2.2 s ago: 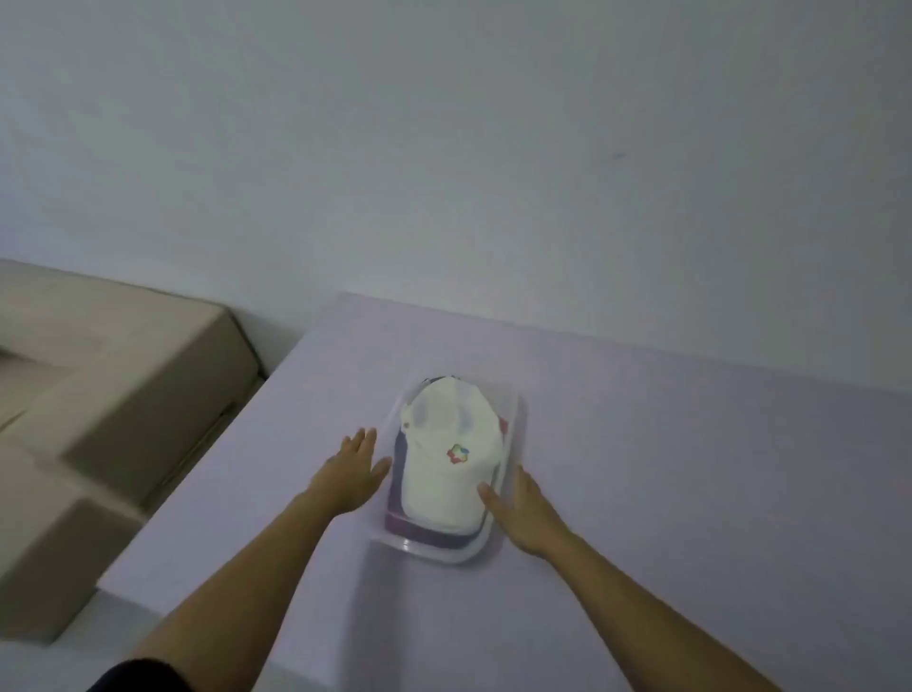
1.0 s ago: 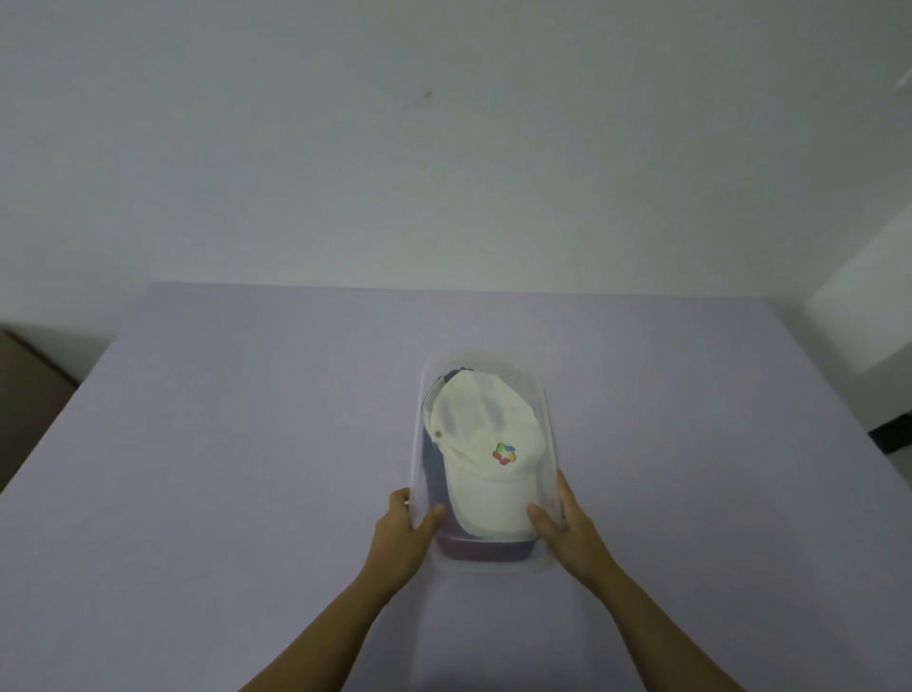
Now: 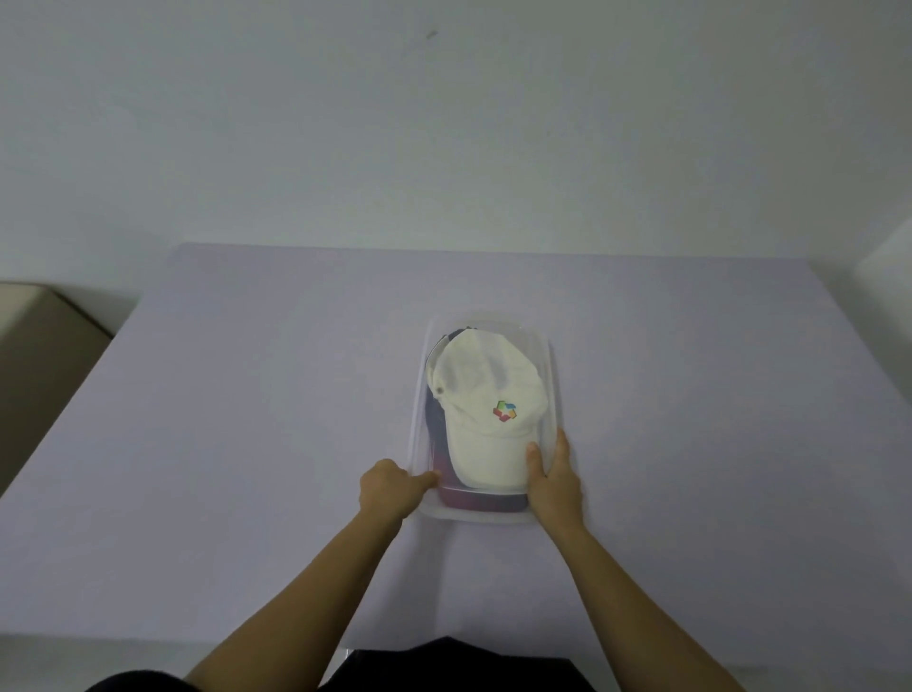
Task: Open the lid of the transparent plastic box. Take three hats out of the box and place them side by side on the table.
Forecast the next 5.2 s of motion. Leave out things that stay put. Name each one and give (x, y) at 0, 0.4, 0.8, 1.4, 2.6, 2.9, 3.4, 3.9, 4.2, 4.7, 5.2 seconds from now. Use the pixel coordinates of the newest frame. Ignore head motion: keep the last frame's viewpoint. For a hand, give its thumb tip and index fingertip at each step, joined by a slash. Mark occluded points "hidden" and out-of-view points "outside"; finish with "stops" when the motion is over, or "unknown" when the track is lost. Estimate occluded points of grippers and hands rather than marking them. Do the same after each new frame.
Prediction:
transparent plastic lid: (486, 412) (487, 412) (485, 412) (485, 411) (358, 417) stops
white cap with colorful logo: (487, 407) (487, 407) (487, 407) (487, 407) (487, 407) (487, 407) (487, 407) (482, 404) (480, 402) (511, 371) (613, 342)
left hand: (438, 471)/(403, 486) (436, 472)/(408, 484) (434, 472)/(409, 484) (436, 460)/(419, 466) (315, 470)/(286, 456) (313, 476)/(286, 454) (309, 482)/(281, 455) (423, 429)/(404, 395) (418, 439)/(403, 396) (423, 431)/(406, 393) (415, 437)/(405, 395)
right hand: (534, 442)/(560, 425) (534, 443)/(560, 427) (534, 444)/(560, 428) (569, 428)/(553, 427) (533, 479)/(551, 440) (533, 479)/(550, 440) (536, 480)/(561, 434) (503, 501)/(496, 408) (505, 492)/(496, 407) (544, 443)/(535, 379) (637, 401)/(621, 354)

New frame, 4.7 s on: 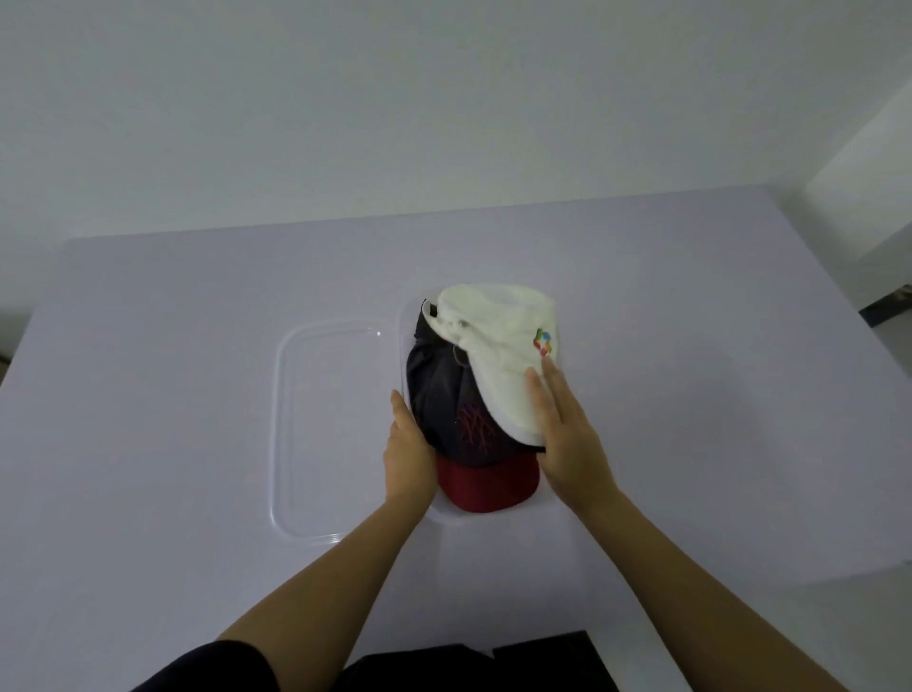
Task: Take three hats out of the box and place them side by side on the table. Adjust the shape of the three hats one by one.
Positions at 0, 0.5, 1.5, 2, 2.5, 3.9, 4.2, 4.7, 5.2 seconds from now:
white cap with colorful logo: (506, 350) (597, 298) (576, 289) stops
dark gray cap with maroon brim: (465, 417) (465, 417) (470, 416) (615, 375) (606, 422) (603, 444) (603, 444) (603, 444) (595, 433)
red cap with black patch: hidden (482, 325) (482, 325) (482, 325) (482, 325) (728, 323) (783, 311) (721, 316) (714, 318)
left hand: (418, 429)/(391, 389) (409, 436)/(390, 391) (417, 420)/(390, 390) (415, 420)/(391, 389) (411, 423)/(387, 390) (685, 256)/(686, 257) (759, 257)/(745, 257) (705, 277)/(678, 262) (624, 363)/(584, 356)
right hand: (553, 423)/(539, 359) (631, 357)/(610, 311) (498, 358)/(493, 347) (726, 320)/(698, 313) (668, 349)/(671, 339) (743, 311)/(806, 259) (794, 295)/(838, 258) (734, 298)/(758, 278) (699, 399)/(682, 377)

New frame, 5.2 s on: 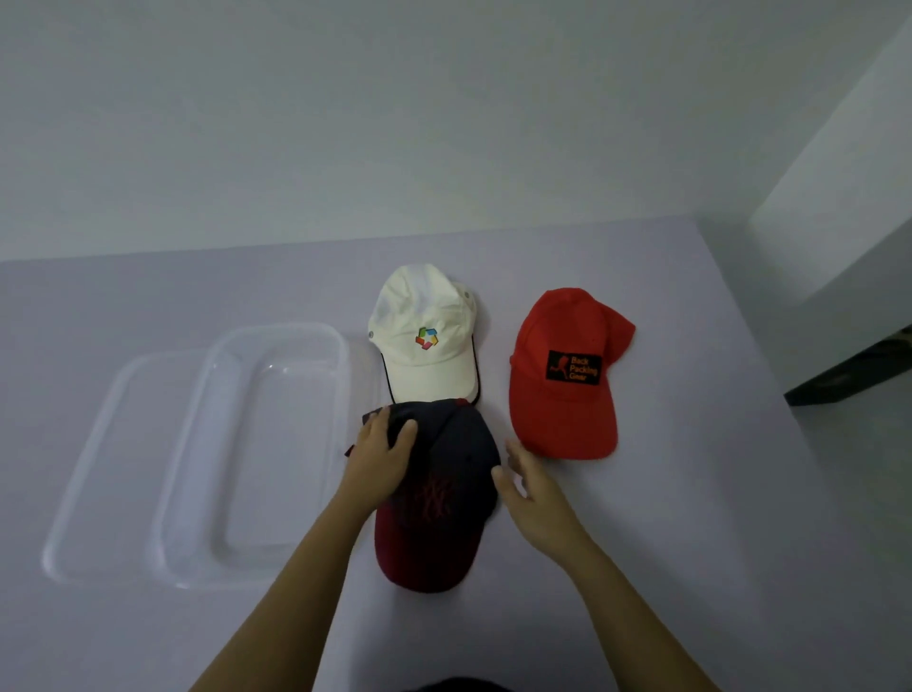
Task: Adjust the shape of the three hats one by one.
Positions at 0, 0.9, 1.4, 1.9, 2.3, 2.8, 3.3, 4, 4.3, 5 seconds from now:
dark gray cap with maroon brim: (435, 489) (455, 515) (457, 518) (460, 526) (459, 525) (462, 507) (455, 490) (467, 500) (453, 516) (467, 520)
left hand: (415, 422)/(395, 408) (422, 456)/(436, 481) (413, 429)/(414, 474) (407, 421)/(416, 463) (436, 424)/(425, 466) (409, 400)/(420, 440) (396, 386)/(410, 424) (419, 387)/(426, 429) (425, 399)/(424, 448) (427, 474)/(456, 477)
right hand: (488, 471)/(493, 441) (472, 465)/(465, 469) (494, 440)/(479, 458) (486, 428)/(464, 464) (486, 432)/(493, 476) (511, 438)/(478, 445) (506, 431)/(469, 439) (514, 415)/(481, 436) (504, 397)/(468, 433) (481, 396)/(454, 416)

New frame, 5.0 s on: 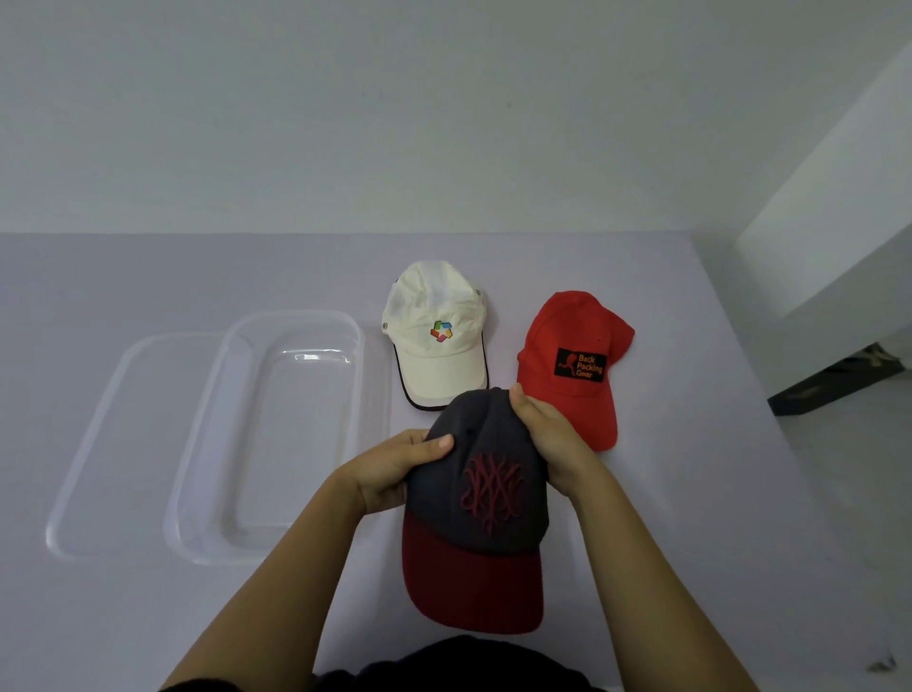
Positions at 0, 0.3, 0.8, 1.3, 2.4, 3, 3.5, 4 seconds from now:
dark gray cap with maroon brim: (477, 507) (468, 518) (463, 489) (467, 489) (454, 490) (453, 478) (460, 482) (468, 482)
left hand: (462, 453)/(477, 461) (445, 501)/(462, 485) (459, 441)/(462, 446) (426, 387)/(428, 432) (397, 446)/(403, 425) (435, 548)/(402, 491) (439, 571)/(417, 501) (411, 445)/(416, 430)
right hand: (505, 386)/(475, 405) (488, 396)/(464, 415) (490, 401)/(504, 440) (489, 398)/(503, 435) (517, 460)/(516, 436) (481, 560)/(504, 502) (485, 563)/(499, 507) (511, 495)/(532, 460)

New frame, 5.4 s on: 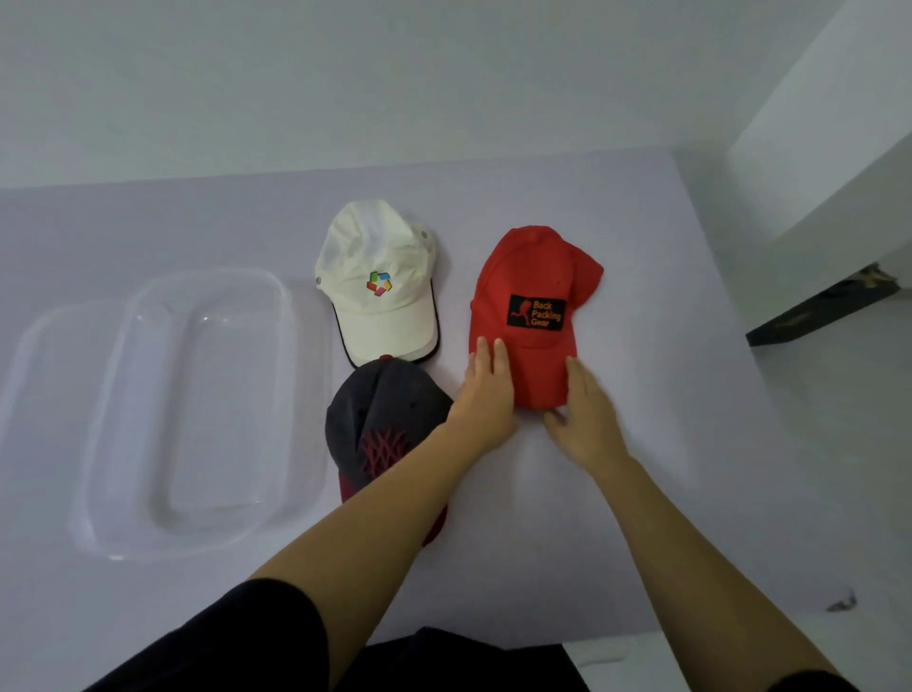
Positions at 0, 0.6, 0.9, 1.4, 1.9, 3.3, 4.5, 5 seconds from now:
red cap with black patch: (529, 315) (559, 312) (552, 316) (536, 330) (529, 371) (535, 458) (535, 471) (515, 468)
left hand: (501, 402)/(491, 341) (528, 383)/(495, 326) (547, 396)/(507, 327) (504, 429)/(481, 345) (419, 343)/(398, 256) (603, 283)/(560, 351) (477, 327)/(469, 370) (431, 297)/(454, 334)
right hand: (548, 415)/(569, 365) (575, 394)/(601, 350) (554, 410)/(567, 359) (534, 445)/(576, 367) (583, 468)/(562, 415) (656, 383)/(582, 370) (614, 355)/(572, 378) (616, 344)/(544, 376)

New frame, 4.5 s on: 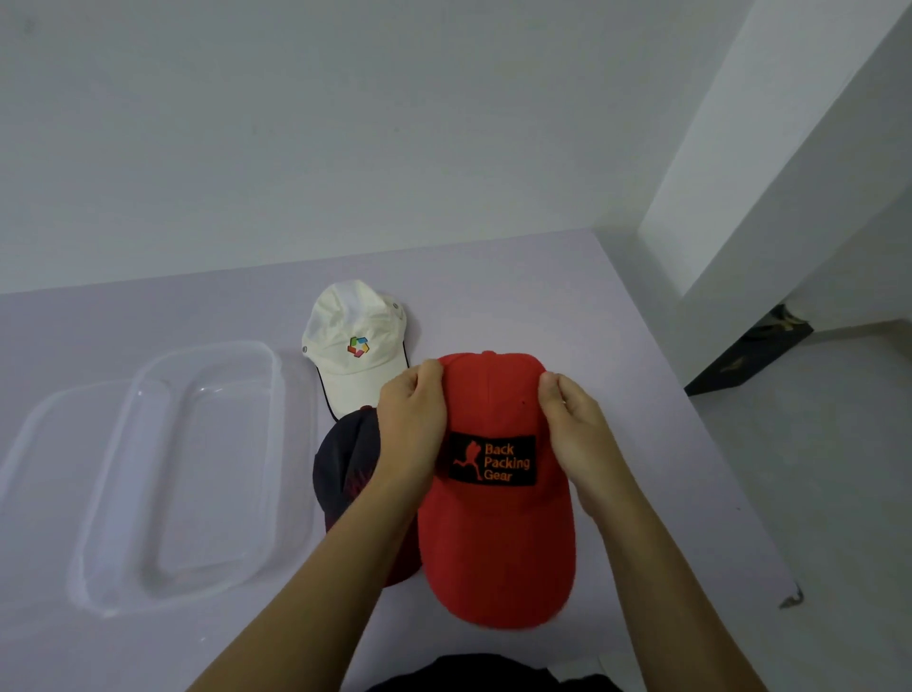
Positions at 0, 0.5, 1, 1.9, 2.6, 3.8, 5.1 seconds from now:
red cap with black patch: (494, 478) (478, 478) (453, 449) (486, 480) (473, 481) (533, 458) (520, 451)
left hand: (437, 362)/(432, 392) (400, 340)/(420, 369) (354, 328)/(372, 377) (467, 367)/(472, 375) (490, 411)/(482, 408) (488, 405)/(496, 410) (480, 397)/(459, 373)
right hand: (542, 372)/(517, 398) (539, 361)/(495, 399) (534, 398)/(473, 403) (533, 430)/(504, 433) (538, 424)/(499, 430) (593, 438)/(554, 439) (581, 409)/(583, 393)

